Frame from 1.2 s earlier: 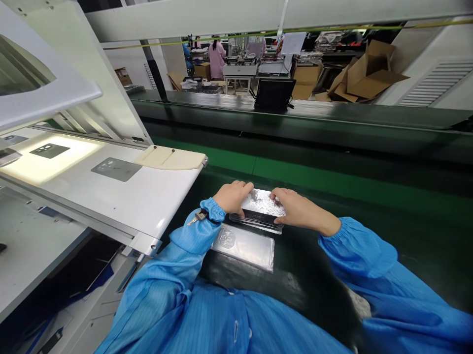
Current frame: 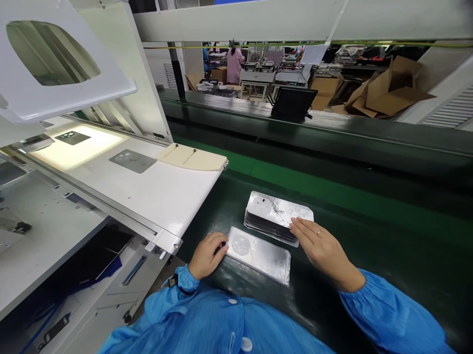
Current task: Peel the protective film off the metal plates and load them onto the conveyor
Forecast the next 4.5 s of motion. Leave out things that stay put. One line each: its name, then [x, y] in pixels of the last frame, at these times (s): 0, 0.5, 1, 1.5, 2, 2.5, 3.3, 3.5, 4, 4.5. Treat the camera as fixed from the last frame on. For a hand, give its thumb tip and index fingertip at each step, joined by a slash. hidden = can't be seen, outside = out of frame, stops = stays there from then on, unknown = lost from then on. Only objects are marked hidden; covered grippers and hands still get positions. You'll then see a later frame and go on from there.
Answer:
metal phone back plate: [279, 209] [284, 191] [165, 170] [161, 169] [157, 176] [163, 172] [164, 171] [161, 171] stops
left hand: [226, 246]/[229, 243] [228, 247]/[230, 244] [229, 251]/[229, 244] [232, 255]/[231, 248] [231, 255]/[231, 248] unknown
right hand: [301, 232]/[289, 226] [309, 212]/[300, 203] [198, 191]/[179, 182] [193, 185]/[176, 175] [183, 187]/[171, 182] [154, 211]/[166, 188] [155, 204]/[166, 182] [172, 208]/[176, 190] [274, 275]/[278, 243] [286, 258]/[270, 257]

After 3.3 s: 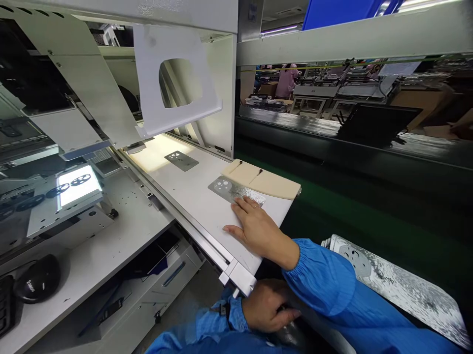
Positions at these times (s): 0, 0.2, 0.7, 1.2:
bunch of clear protective films: hidden hidden [326, 322] [339, 337]
left hand: [301, 319]/[301, 303] [297, 314]/[301, 301] [312, 333]/[312, 311] [323, 340]/[338, 316]
right hand: [223, 227]/[231, 203] [248, 242]/[249, 219] outside/[369, 323] outside

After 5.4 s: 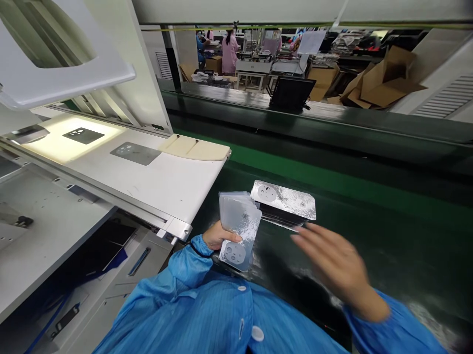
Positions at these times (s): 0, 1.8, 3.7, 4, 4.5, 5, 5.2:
metal phone back plate: [285, 200] [178, 166] [143, 158] stops
bunch of clear protective films: [239, 229] [232, 234] [237, 225] [236, 225] [238, 223] [239, 219] [241, 221]
left hand: [242, 241]/[246, 226] [229, 209]/[245, 212] [234, 248]/[245, 214] [232, 254]/[246, 217] [233, 248]/[243, 227] [244, 241]/[248, 229] [246, 241]/[251, 232]
right hand: [301, 250]/[287, 241] [175, 202]/[180, 178] [250, 213]/[241, 212] [256, 212]/[241, 215] [256, 209]/[245, 215] [258, 212]/[249, 213] [249, 216]/[242, 210]

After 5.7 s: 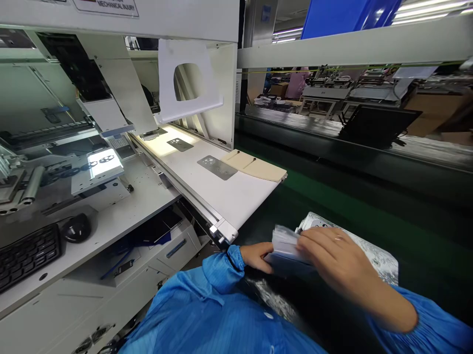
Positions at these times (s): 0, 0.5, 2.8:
bunch of clear protective films: [290, 251] [303, 240] [274, 253]
left hand: [279, 282]/[297, 261] [285, 274]/[300, 269] [283, 259]/[290, 265]
right hand: [314, 249]/[304, 247] [314, 244]/[315, 219] [404, 307]/[402, 285]

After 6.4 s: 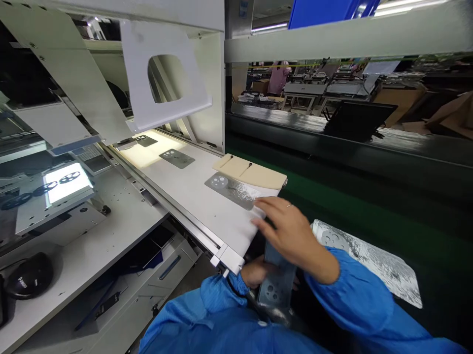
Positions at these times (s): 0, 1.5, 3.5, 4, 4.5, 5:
bunch of clear protective films: [277, 278] [294, 275] hidden hidden hidden hidden
metal phone back plate: hidden hidden [283, 268] [279, 261] [338, 320] [385, 267]
left hand: [286, 272]/[291, 266] [289, 297]/[306, 270] [289, 295]/[302, 276] [286, 283]/[300, 267] [329, 346]/outside [323, 244]/[309, 235]
right hand: [253, 217]/[253, 203] [322, 272]/[325, 288] unknown

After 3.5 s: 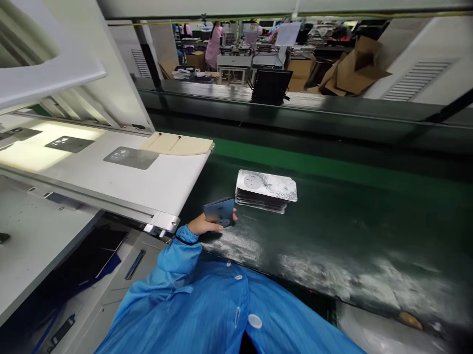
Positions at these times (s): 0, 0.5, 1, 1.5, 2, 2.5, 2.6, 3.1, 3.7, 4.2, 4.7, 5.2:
metal phone back plate: [220, 212] [217, 209] [253, 228] [276, 184] [266, 185] [267, 183] [264, 182] [265, 182] [265, 181] [179, 154] [162, 161] [164, 160]
left hand: [225, 229]/[235, 213] [223, 222]/[233, 208] [248, 246]/[268, 240] [235, 181]/[229, 179] [254, 202]/[255, 181] [260, 203]/[257, 175] [264, 204]/[254, 180] [223, 265]/[215, 261] [186, 251]/[177, 261] [44, 303]/[47, 324] [50, 282]/[54, 303] [54, 265]/[52, 289]

